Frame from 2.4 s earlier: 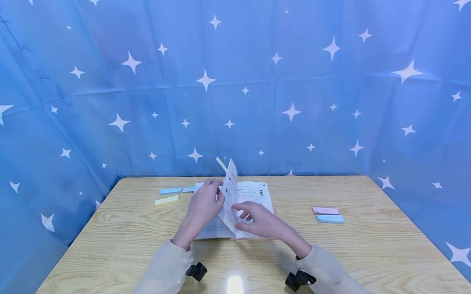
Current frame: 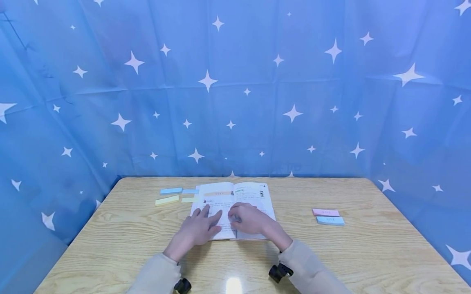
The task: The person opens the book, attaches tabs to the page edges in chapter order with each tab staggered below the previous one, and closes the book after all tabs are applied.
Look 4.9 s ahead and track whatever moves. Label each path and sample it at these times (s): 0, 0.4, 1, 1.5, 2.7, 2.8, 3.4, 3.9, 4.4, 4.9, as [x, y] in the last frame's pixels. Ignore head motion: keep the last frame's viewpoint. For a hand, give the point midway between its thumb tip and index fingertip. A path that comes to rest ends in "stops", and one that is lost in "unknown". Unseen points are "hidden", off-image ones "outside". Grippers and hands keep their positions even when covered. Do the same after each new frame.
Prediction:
right hand: [235, 220] [236, 204] [234, 190] [234, 198] [237, 235] [239, 240] [244, 253] [238, 246] [242, 240] [260, 221]

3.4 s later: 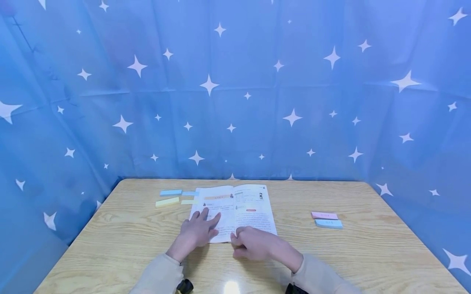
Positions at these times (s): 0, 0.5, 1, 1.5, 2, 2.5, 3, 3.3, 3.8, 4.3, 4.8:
right hand: [244, 254] [238, 248] [242, 242] [260, 222] [285, 206] [308, 201] [324, 210] [327, 214] stops

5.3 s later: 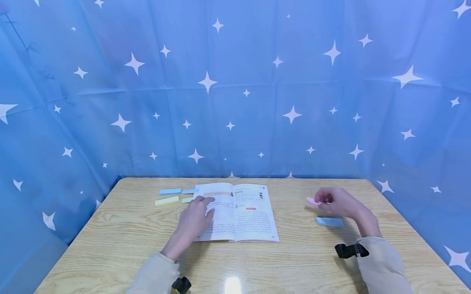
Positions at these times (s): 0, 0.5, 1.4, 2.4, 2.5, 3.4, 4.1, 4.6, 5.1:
pink sticky note pad: [318, 202] [306, 194] [270, 203] [257, 206] [257, 207] [256, 210] [256, 209] [253, 205] [242, 201]
left hand: [220, 206] [227, 200] [253, 202] [262, 209] [262, 209] [261, 212] [260, 211] [256, 207] [244, 202]
right hand: [324, 205] [311, 197] [278, 206] [266, 211] [267, 212] [268, 212] [269, 211] [273, 203] [274, 201]

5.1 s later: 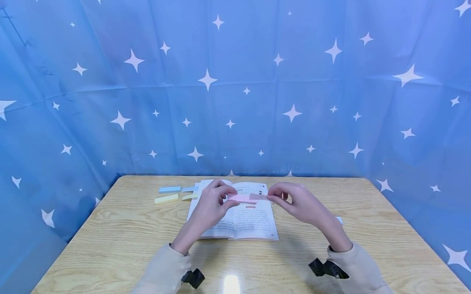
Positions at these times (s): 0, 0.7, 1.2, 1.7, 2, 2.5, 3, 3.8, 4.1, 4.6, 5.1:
pink sticky note pad: [241, 199] [221, 202] [204, 202] [193, 200] [185, 199] [172, 201] [164, 207] stops
single pink sticky tab: [261, 197] [260, 198] [261, 199] [261, 198] [261, 198] [260, 199] [260, 200] [261, 197] [265, 193] [267, 186] [271, 183]
left hand: [244, 200] [221, 203] [205, 203] [192, 201] [184, 200] [171, 204] [163, 208] [160, 209] [163, 200] [183, 191] [199, 190]
right hand: [274, 200] [273, 201] [274, 202] [274, 202] [274, 202] [273, 203] [273, 202] [275, 200] [278, 196] [280, 187] [283, 183]

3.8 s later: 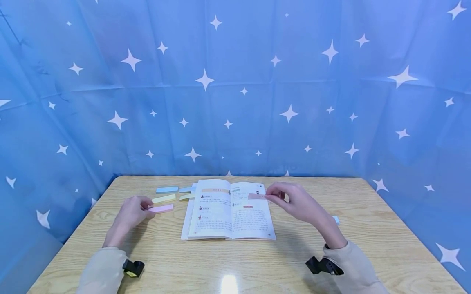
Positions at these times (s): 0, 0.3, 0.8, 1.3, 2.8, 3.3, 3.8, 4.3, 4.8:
single pink sticky tab: [258, 197] [262, 193] [264, 186] [268, 183] [274, 199] [273, 203] stops
left hand: [158, 209] [160, 200] [180, 191] [196, 190] [249, 204] [255, 212] [262, 213] [265, 212] [268, 211]
right hand: [272, 200] [275, 196] [277, 187] [280, 183] [281, 197] [283, 202] stops

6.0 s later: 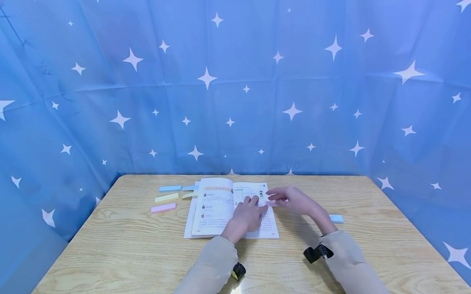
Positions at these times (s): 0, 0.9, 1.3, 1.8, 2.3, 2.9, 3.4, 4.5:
left hand: [272, 211] [271, 212] [271, 212] [270, 213] [266, 213] [251, 217] [237, 223] [226, 228]
right hand: [277, 198] [276, 208] [276, 208] [274, 206] [271, 206] [270, 218] [269, 224] [272, 228]

